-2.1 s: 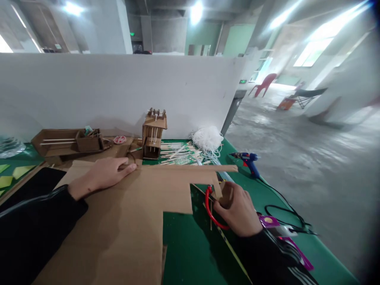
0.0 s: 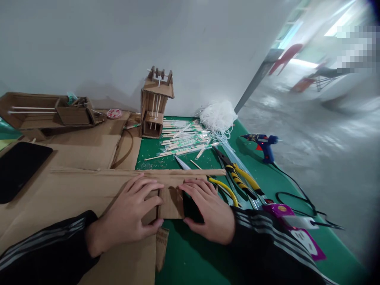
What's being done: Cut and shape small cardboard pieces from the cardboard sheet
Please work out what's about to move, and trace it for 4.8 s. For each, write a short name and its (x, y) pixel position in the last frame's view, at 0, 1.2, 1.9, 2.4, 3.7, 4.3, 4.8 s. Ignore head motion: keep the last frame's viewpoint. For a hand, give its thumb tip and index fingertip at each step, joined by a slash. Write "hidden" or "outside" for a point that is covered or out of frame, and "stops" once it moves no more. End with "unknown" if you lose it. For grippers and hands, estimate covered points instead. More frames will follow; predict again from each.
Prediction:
yellow patterned pencil: (244, 242) (244, 242) (244, 242) (244, 242) (244, 242) (244, 242) (246, 251)
left hand: (160, 217)/(163, 206) (166, 221)/(166, 203) (169, 232)/(175, 209) (171, 241)/(174, 210) (170, 232)/(182, 211) (176, 233)/(185, 211) (175, 239)/(184, 211)
right hand: (189, 216)/(177, 187) (179, 218)/(176, 199) (179, 218)/(176, 199) (179, 222)/(176, 197) (184, 211)/(175, 199) (254, 243)/(252, 238) unknown

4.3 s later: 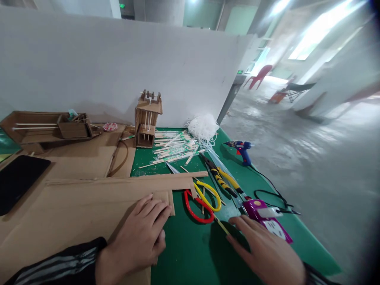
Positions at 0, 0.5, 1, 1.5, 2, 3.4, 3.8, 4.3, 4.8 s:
large cardboard sheet: (86, 222) (86, 222) (86, 222) (86, 222) (86, 222) (96, 209) stops
small cardboard rectangle: (161, 199) (161, 200) (164, 197) (163, 194) (157, 198) (162, 217) stops
yellow patterned pencil: (227, 232) (229, 241) (231, 250) (237, 244) (236, 237) (202, 209) (197, 218) (189, 217) (189, 216)
left hand: (167, 229)/(174, 209) (167, 234)/(174, 209) (165, 213)/(174, 209) (165, 212)/(172, 208) (163, 216)/(168, 211) (167, 251)/(173, 238) (157, 241)/(168, 234) (155, 242)/(167, 237) (158, 241)/(168, 234)

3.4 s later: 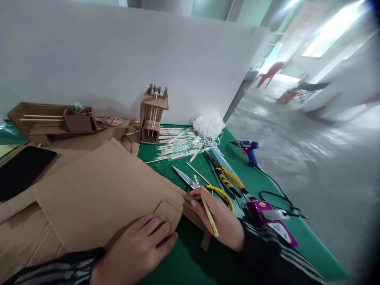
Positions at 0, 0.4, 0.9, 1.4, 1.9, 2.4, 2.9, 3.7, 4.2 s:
yellow patterned pencil: (206, 207) (201, 216) (192, 215) (192, 214) (192, 214) (192, 215) (193, 216) (215, 212) (205, 187)
left hand: (169, 248)/(176, 235) (160, 236)/(170, 231) (158, 238)/(169, 233) (160, 236)/(171, 230) (153, 242)/(167, 232) (156, 243)/(167, 232) (159, 240)/(167, 232) (158, 235)/(170, 227) (160, 236)/(172, 221)
right hand: (194, 201)/(191, 199) (189, 210)/(183, 207) (181, 213)/(181, 212) (181, 212)/(181, 212) (181, 212)/(180, 212) (181, 212)/(181, 213) (184, 210)/(181, 213) (196, 201)/(184, 198) (176, 177)/(178, 193)

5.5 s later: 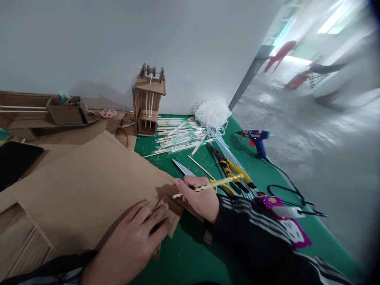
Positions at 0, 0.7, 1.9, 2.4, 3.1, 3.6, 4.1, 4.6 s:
large cardboard sheet: (90, 198) (90, 198) (90, 198) (90, 198) (90, 198) (90, 198) (90, 198) (96, 204)
small cardboard rectangle: (170, 210) (171, 209) (171, 209) (170, 210) (167, 210) (157, 213) (163, 210) (166, 211)
yellow patterned pencil: (209, 186) (211, 187) (215, 190) (210, 185) (215, 184) (168, 176) (211, 206) (204, 230)
left hand: (163, 235)/(171, 219) (163, 236)/(172, 219) (162, 235)/(171, 220) (163, 237)/(171, 220) (176, 250)/(172, 220) (166, 243)/(167, 223) (163, 241)/(167, 220) (166, 242)/(170, 220)
right hand: (177, 179)/(190, 196) (180, 183)/(199, 196) (176, 183)/(186, 201) (177, 187)/(195, 199) (177, 182)/(192, 199) (135, 185)/(152, 198) (166, 188)/(165, 194) (192, 212)/(186, 190)

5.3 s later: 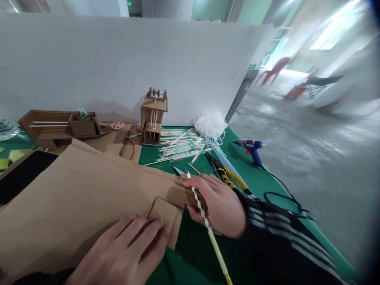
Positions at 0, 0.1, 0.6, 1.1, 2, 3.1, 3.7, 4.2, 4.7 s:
large cardboard sheet: (86, 210) (86, 213) (86, 227) (85, 228) (82, 234) stops
yellow patterned pencil: (207, 225) (205, 223) (191, 222) stops
left hand: (157, 253)/(168, 232) (157, 248)/(167, 232) (154, 239)/(163, 234) (153, 240)/(164, 232) (151, 240)/(164, 230) (151, 246)/(158, 233) (163, 250)/(167, 229) (158, 248)/(168, 231) (157, 248)/(167, 231)
right hand: (191, 202)/(184, 186) (188, 202)/(180, 187) (178, 209)/(171, 194) (178, 209)/(170, 194) (177, 210)/(170, 194) (171, 223)/(169, 195) (171, 222)/(169, 194) (172, 215)/(169, 195) (171, 215)/(170, 193)

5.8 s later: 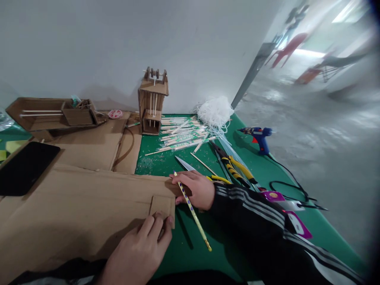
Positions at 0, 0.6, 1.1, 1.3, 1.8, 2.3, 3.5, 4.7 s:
yellow patterned pencil: (192, 211) (207, 214) (144, 184) (144, 185) (147, 184) (148, 184) (154, 178) (160, 169)
left hand: (159, 234)/(170, 219) (168, 239)/(168, 221) (169, 238)/(166, 228) (168, 239)/(166, 229) (166, 241)/(166, 226) (168, 239)/(166, 226) (168, 239)/(167, 222) (167, 238)/(168, 221)
right hand: (173, 203)/(173, 184) (175, 197)/(171, 186) (116, 211)/(143, 206) (117, 213)/(143, 208) (122, 208)/(144, 206) (123, 206)/(145, 205) (129, 197)/(150, 198) (135, 182)/(154, 188)

